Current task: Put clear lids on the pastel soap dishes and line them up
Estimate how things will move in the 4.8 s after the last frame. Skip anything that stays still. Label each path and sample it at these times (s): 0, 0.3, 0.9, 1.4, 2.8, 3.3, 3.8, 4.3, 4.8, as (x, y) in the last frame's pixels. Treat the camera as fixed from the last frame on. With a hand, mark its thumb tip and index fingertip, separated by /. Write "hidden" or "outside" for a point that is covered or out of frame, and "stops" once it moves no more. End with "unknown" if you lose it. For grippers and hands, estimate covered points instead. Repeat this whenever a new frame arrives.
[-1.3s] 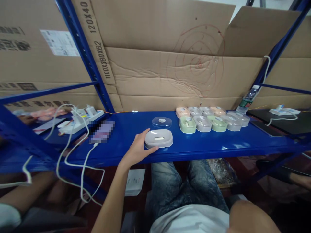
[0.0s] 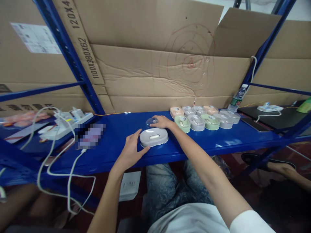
clear oval lid: (154, 122) (153, 122) (152, 135) stops
left hand: (149, 146)/(142, 130) (153, 146)/(143, 129) (151, 145)/(140, 129) (152, 146)/(142, 128) (151, 148)/(144, 127) (151, 148)/(144, 127) (151, 148)/(145, 127) (151, 147)/(146, 127) (152, 147)/(148, 127)
right hand: (149, 127)/(151, 120) (151, 128)/(152, 118) (153, 143)/(147, 130) (152, 144)/(146, 130) (153, 147)/(145, 132) (152, 143)/(145, 130) (152, 144)/(145, 130) (151, 146)/(145, 130) (154, 146)/(152, 127)

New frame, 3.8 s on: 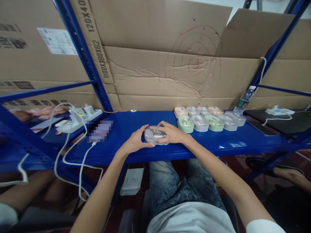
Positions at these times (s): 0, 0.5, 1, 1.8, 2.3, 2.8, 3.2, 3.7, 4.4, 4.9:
lavender soap dish: (155, 136) (155, 137) (157, 135) (156, 127) (167, 114) (170, 112) stops
clear oval lid: (155, 133) (155, 133) (157, 132) (157, 124) (167, 112) (170, 110) stops
green lidded soap dish: (185, 124) (185, 124) (185, 124) (185, 124) (185, 124) (185, 124) (185, 124) (158, 128) (144, 114) (146, 114)
lavender lidded soap dish: (200, 123) (200, 123) (200, 123) (200, 123) (200, 123) (200, 123) (200, 123) (174, 129) (158, 113) (158, 113)
green lidded soap dish: (214, 122) (214, 122) (214, 122) (214, 122) (214, 122) (214, 123) (212, 124) (190, 130) (164, 134) (154, 137)
lavender lidded soap dish: (229, 122) (229, 122) (229, 122) (229, 122) (228, 120) (228, 120) (227, 123) (208, 128) (183, 129) (173, 129)
left hand: (155, 145)/(150, 125) (155, 144)/(151, 125) (156, 144)/(153, 125) (160, 136)/(157, 122) (171, 114)/(169, 109) (177, 112)/(175, 109) (190, 125)/(190, 118) (172, 141)/(171, 125) (158, 115)/(153, 110) (153, 109)/(153, 107)
right hand: (156, 142)/(149, 128) (155, 143)/(150, 128) (158, 143)/(156, 125) (200, 126)/(202, 112) (213, 129)/(215, 118) (213, 129)/(215, 118) (211, 131)/(213, 120) (189, 142)/(190, 126) (163, 150)/(164, 131) (153, 152)/(154, 132)

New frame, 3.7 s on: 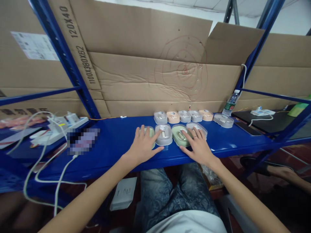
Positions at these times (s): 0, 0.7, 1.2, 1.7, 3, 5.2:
green lidded soap dish: (148, 135) (134, 120) stops
lavender lidded soap dish: (164, 135) (148, 119) stops
green lidded soap dish: (180, 135) (154, 141) (143, 144) (133, 145) hidden (120, 121)
lavender lidded soap dish: (197, 132) (172, 134) (162, 136) (153, 137) (155, 136) (106, 121)
left hand: (163, 147)/(161, 130) (149, 120)/(144, 115) (144, 114)/(144, 113) (133, 103)/(138, 108) unknown
right hand: (180, 147)/(181, 131) (153, 157)/(154, 137) (142, 160)/(143, 139) (131, 162)/(134, 140) (157, 149)/(154, 134) (154, 152)/(152, 141)

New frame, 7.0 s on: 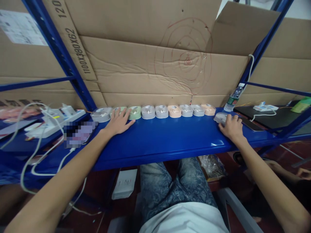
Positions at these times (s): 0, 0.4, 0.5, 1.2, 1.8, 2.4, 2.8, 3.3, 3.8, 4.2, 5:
lavender soap dish: (223, 120) (167, 137) (163, 140) (162, 137) (163, 137) (163, 137) (159, 137) (178, 123) (181, 125) (165, 130) (161, 135)
clear oval lid: (223, 116) (167, 134) (162, 136) (210, 124) (229, 124) (231, 125) stops
cream soap dish base: hidden hidden hidden hidden hidden hidden (160, 145) (163, 137) (163, 137) (162, 140) (161, 144)
left hand: (135, 120)/(131, 109) (163, 145)/(161, 123) (165, 147)/(162, 124) (160, 146)/(155, 125) stops
right hand: (220, 122)/(228, 118) (172, 143)/(172, 131) (166, 146)/(164, 132) (209, 127)/(210, 120) (223, 125)/(231, 123) (173, 143)/(170, 122) (161, 144)/(160, 129) (178, 126)/(180, 120) (181, 131)/(183, 116) (171, 135)/(169, 120) (166, 146)/(159, 133)

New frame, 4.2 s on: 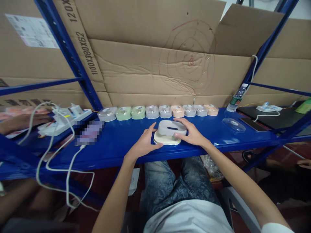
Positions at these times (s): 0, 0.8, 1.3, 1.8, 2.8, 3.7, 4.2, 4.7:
lavender soap dish: (172, 129) (167, 134) (166, 135) (177, 132) (223, 125) stops
peach soap dish: (211, 110) (211, 110) (211, 110) (211, 110) (211, 110) (213, 103) (164, 135) (164, 136)
clear oval lid: (211, 107) (211, 107) (211, 107) (211, 107) (211, 107) (215, 100) (164, 130) (175, 119)
left hand: (163, 144)/(157, 122) (163, 144)/(158, 124) (163, 144)/(158, 124) (163, 144)/(160, 125) (163, 143)/(162, 129) (163, 142)/(162, 128) (163, 143)/(156, 122) (163, 144)/(155, 122)
right hand: (175, 134)/(173, 119) (170, 145)/(164, 132) (169, 144)/(163, 132) (178, 139)/(177, 130) (214, 119)/(222, 117) (213, 105)/(220, 100) (170, 143)/(166, 129) (177, 126)/(174, 116)

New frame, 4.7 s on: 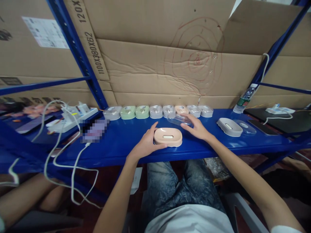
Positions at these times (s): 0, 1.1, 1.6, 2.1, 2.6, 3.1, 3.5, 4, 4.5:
peach soap dish: (168, 137) (169, 132) (171, 128) (172, 127) (167, 134) stops
clear oval lid: (179, 119) (187, 123) (187, 123) (187, 123) (187, 123) (187, 123) (187, 123) (187, 124) (168, 131)
right hand: (181, 126)/(179, 116) (170, 136)/(166, 128) (174, 129)/(171, 124) (173, 132)/(170, 125) (168, 143)/(165, 129) (167, 145)/(164, 132) (168, 144)/(164, 133) (185, 129)/(186, 120) (168, 141)/(164, 125)

